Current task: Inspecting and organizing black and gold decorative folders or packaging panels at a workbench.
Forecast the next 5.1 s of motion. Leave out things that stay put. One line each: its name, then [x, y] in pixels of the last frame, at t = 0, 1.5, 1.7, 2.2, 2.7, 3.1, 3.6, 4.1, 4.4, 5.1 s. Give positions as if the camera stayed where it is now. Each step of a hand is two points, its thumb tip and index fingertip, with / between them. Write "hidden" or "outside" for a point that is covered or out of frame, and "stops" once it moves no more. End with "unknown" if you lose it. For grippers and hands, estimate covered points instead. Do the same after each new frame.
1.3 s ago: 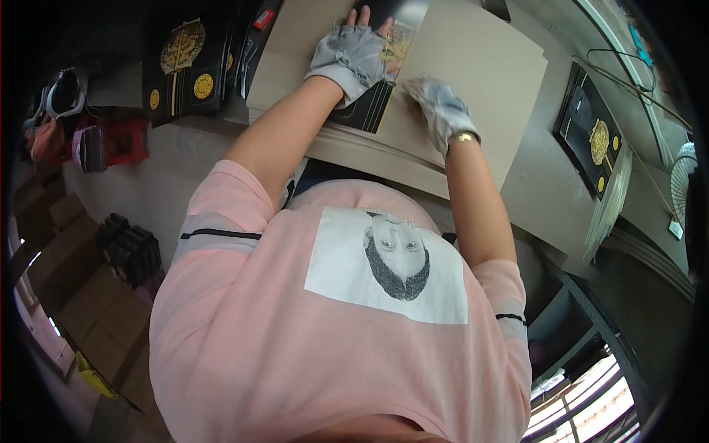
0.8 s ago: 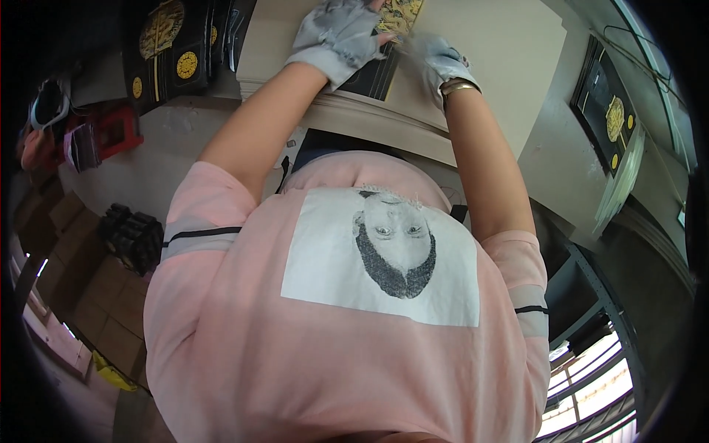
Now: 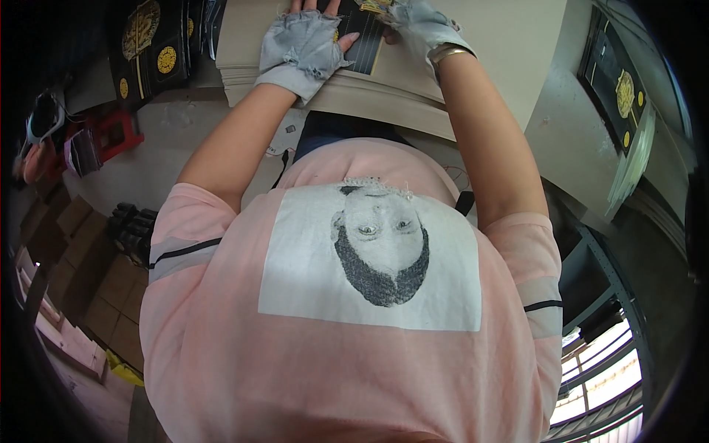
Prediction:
black and gold dragon-print folding cover: [399, 9] outside outside outside outside outside outside outside outside outside
right hand: [385, 18]/[392, 33] [348, 71]/[353, 31] [347, 73]/[352, 35] [349, 62]/[356, 23] [358, 55]/[370, 27] [531, 78]/[538, 80] [519, 80]/[521, 85] [539, 80]/[528, 85] [510, 64]/[526, 54] [381, 47]/[393, 3]

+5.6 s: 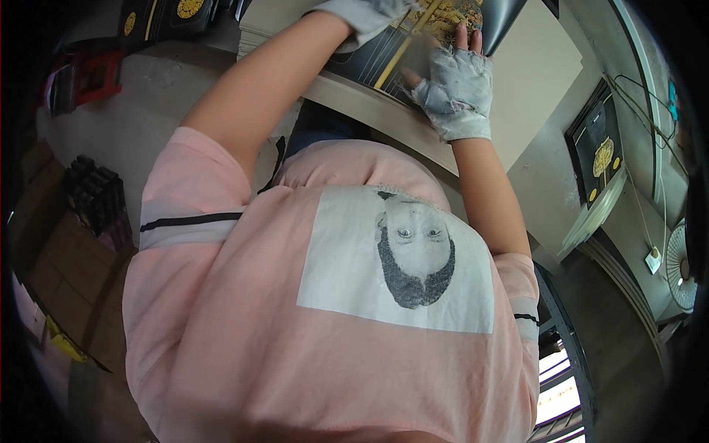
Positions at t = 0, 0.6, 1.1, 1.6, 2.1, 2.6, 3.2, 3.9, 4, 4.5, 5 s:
black and gold dragon-print folding cover: [427, 22] [430, 28] [427, 28] [425, 29] [424, 14] [426, 3] [422, 3] [432, 8] [430, 14] outside outside
left hand: outside outside outside [402, 19]/outside [378, 58]/[396, 29] [375, 71]/[390, 41] [384, 78]/[395, 47] [386, 79]/[399, 35] [381, 95]/[401, 52] outside [180, 21]/outside
right hand: [409, 70]/[429, 32] [387, 92]/[396, 57] [377, 92]/[393, 54] [379, 93]/[394, 57] [390, 102]/[403, 64] [456, 8]/outside outside [405, 141]/[416, 106] [445, 126]/[452, 107] [499, 81]/[518, 82] [498, 83]/[517, 84]

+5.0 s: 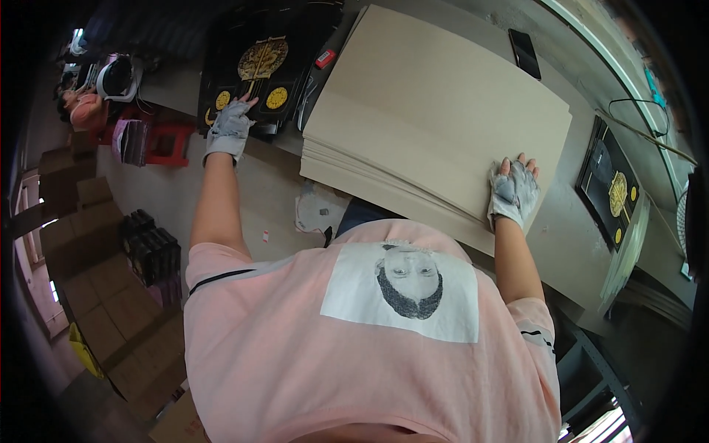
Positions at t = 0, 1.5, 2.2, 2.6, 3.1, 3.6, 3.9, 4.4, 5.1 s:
black and gold dragon-print folding cover: [438, 111] [454, 117] [452, 121] [445, 126] [437, 131] [445, 128] [453, 122] stops
left hand: [253, 120]/[256, 98] [433, 119]/[433, 77] [416, 128]/[409, 89] [403, 143]/[389, 104] [401, 143]/[386, 102] [401, 142]/[390, 101] [369, 116]/[362, 91] [405, 110]/[388, 75] [437, 20]/outside
right hand: [505, 161]/[523, 156] [483, 158]/[496, 149] [432, 142]/[435, 147] [434, 133]/[430, 139] [427, 144]/[429, 146] [425, 148]/[435, 122] [402, 165]/[407, 134] [401, 172]/[406, 140] [400, 180]/[404, 149]

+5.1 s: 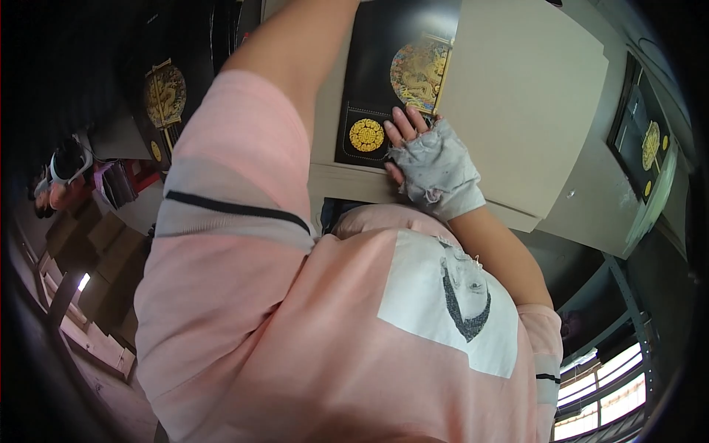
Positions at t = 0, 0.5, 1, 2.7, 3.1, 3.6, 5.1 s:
black and gold dragon-print folding cover: [454, 72] [450, 70] [436, 55] [423, 68] [418, 72] [424, 79] [439, 98]
left hand: outside [339, 125]/[306, 95] [352, 49]/[308, 26] [373, 99]/[365, 60] [389, 68]/[378, 40] [401, 29]/[393, 16] [414, 57]/[411, 35]
right hand: [393, 165]/[389, 124] [394, 151]/[392, 111] [457, 139]/[473, 106] [424, 130]/[442, 81] [426, 134]/[440, 89] [418, 159]/[423, 118] [457, 178]/[503, 139]

